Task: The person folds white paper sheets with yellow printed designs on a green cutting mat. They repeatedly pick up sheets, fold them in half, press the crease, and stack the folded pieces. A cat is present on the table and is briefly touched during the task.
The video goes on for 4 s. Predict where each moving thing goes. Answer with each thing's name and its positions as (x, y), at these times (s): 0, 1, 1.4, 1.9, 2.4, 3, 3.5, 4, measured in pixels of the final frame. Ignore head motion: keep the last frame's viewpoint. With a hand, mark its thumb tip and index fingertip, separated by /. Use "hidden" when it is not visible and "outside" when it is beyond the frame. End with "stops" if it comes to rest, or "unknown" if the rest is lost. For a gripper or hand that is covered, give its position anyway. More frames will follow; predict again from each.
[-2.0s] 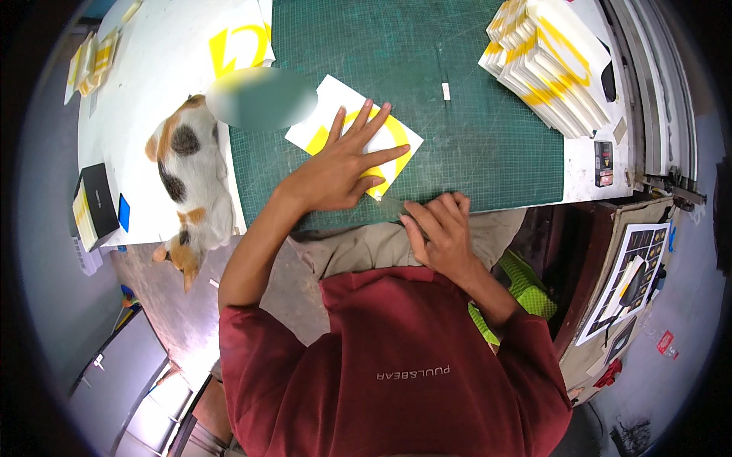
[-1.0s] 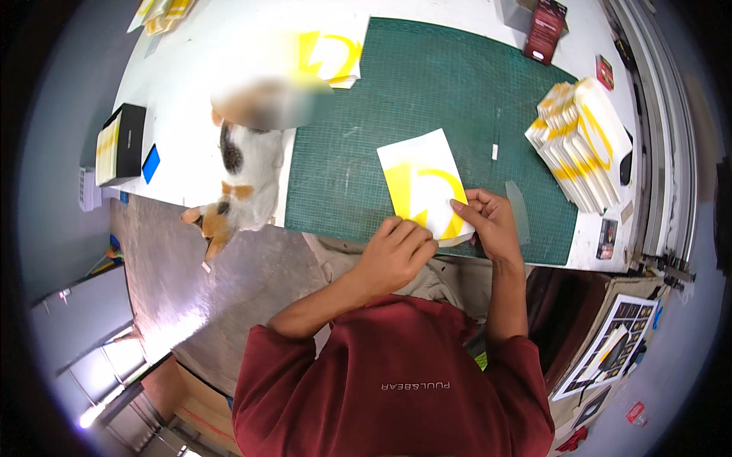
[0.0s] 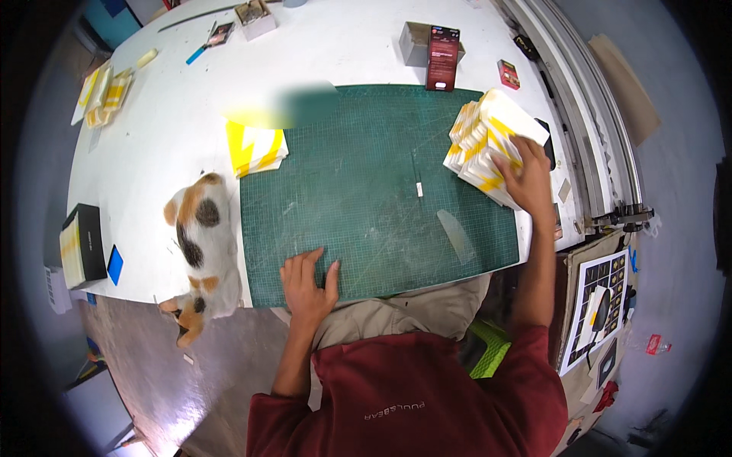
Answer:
white paper sheet with yellow print: (511, 128) (377, 245) (376, 253) (384, 243) (403, 206) (385, 222) (376, 218) (377, 201)
left hand: (333, 264)/(322, 251) (331, 231)/(347, 231) (323, 235)/(337, 229) (335, 246)/(337, 230) (351, 203)/(353, 190) (335, 219)/(335, 213) (349, 221)/(354, 222) (349, 201)/(353, 191)
right hand: (496, 161)/(509, 143) (423, 249)/(437, 227) (415, 238)/(414, 233) (435, 224)/(437, 226) (455, 206)/(432, 187) (424, 199)/(400, 206) (412, 192)/(395, 204) (415, 174)/(394, 182)

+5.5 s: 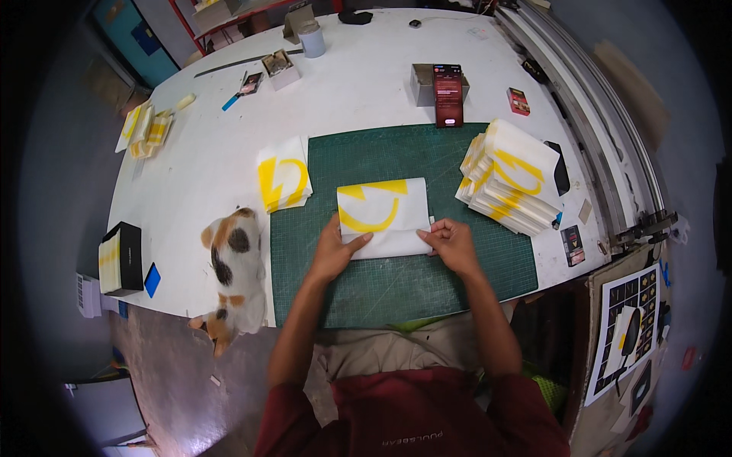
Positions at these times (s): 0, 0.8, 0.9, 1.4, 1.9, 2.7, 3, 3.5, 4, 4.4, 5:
white paper sheet with yellow print: (383, 217) (381, 222) (380, 224) (383, 224) (385, 225) (388, 225) (390, 249) (388, 241) (386, 244) (391, 244) (392, 241)
left hand: (370, 237)/(356, 212) (394, 272)/(392, 247) (394, 275)/(392, 249) (399, 287)/(391, 254) (368, 288)/(345, 250) (401, 287)/(387, 256) (395, 291)/(393, 273) (397, 283)/(395, 235) (365, 292)/(362, 217) (364, 294)/(363, 218) (358, 293)/(358, 214)
right hand: (419, 234)/(427, 234) (417, 261)/(422, 245) (414, 271)/(417, 253) (410, 279)/(413, 259) (384, 287)/(387, 261) (435, 264)/(448, 236) (427, 224)/(430, 200) (401, 259)/(403, 226) (399, 267)/(410, 214) unknown

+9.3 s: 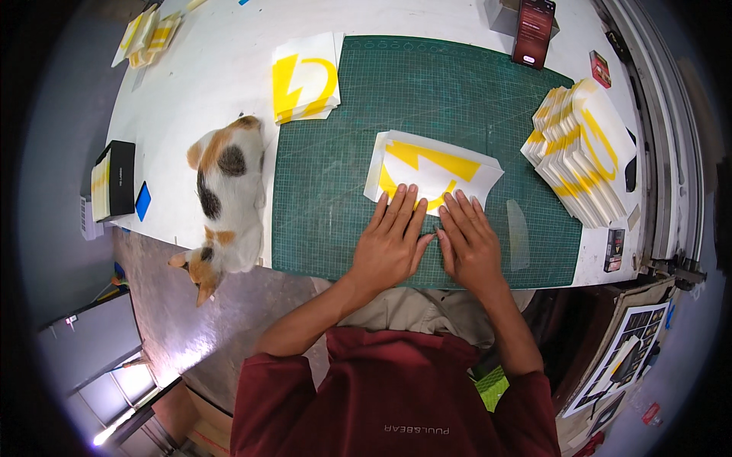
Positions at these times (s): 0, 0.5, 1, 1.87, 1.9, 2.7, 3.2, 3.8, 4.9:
white paper sheet with yellow print: (431, 174) (431, 173) (431, 174) (428, 174) (427, 173) (433, 175) (423, 183) (419, 183) (433, 189)
translucent plastic creasing tool: (518, 234) (518, 234) (518, 234) (518, 234) (518, 234) (518, 234) (519, 233) (431, 172) (444, 160)
left hand: (427, 237)/(424, 201) (425, 236)/(420, 197) (421, 235)/(413, 193) (450, 239)/(432, 195) (450, 238)/(433, 195) (431, 202)/(414, 135) (430, 212)/(389, 154) (431, 212)/(392, 159) (414, 222)/(410, 156)
right hand: (442, 233)/(442, 209) (443, 233)/(442, 209) (444, 232)/(442, 209) (453, 182)/(466, 155) (448, 176)/(457, 152) (415, 180)/(433, 146) (512, 246)/(541, 240) (457, 188)/(462, 172) (470, 184)/(460, 169)

